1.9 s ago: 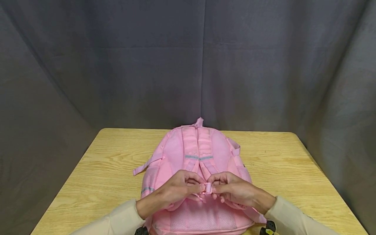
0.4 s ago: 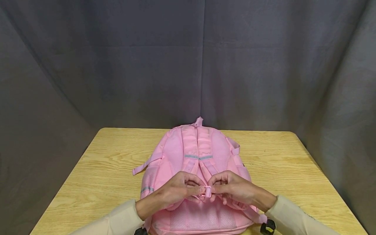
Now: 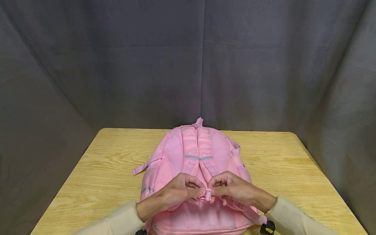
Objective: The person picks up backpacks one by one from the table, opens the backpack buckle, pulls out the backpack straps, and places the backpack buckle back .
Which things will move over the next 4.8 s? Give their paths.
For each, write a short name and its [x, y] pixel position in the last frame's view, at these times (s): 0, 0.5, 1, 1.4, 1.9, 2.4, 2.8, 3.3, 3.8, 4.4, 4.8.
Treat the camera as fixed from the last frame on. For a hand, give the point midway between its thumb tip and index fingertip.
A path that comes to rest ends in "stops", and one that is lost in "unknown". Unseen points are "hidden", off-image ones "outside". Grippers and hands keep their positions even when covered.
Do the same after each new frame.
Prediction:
pink plastic buckle: [204, 193] [205, 193] [205, 190] [205, 189] [204, 190] [204, 191] [204, 191] [203, 189] [201, 186] stops
pink webbing chest strap: [209, 195] [209, 194] [211, 190] [211, 189] [211, 190] [211, 192] [210, 192] [209, 190] [207, 186] stops
left hand: [204, 188] [205, 188] [205, 186] [205, 184] [205, 185] [204, 186] [204, 186] [205, 183] [203, 180] stops
right hand: [210, 188] [210, 187] [210, 179] [210, 180] [209, 183] [211, 184] [212, 187] [212, 184] [211, 181] stops

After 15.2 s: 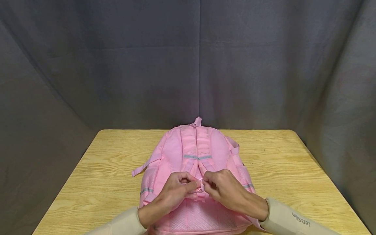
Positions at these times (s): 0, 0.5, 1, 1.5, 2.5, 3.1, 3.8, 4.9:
pink webbing chest strap: [203, 187] [202, 185] [202, 183] [202, 187] [201, 185] [208, 193] [204, 191] [204, 185]
left hand: [200, 180] [199, 178] [198, 178] [200, 180] [198, 179] [200, 183] [198, 184] [192, 181]
right hand: [206, 182] [206, 181] [205, 179] [206, 181] [204, 182] [204, 174] [206, 184] [212, 179]

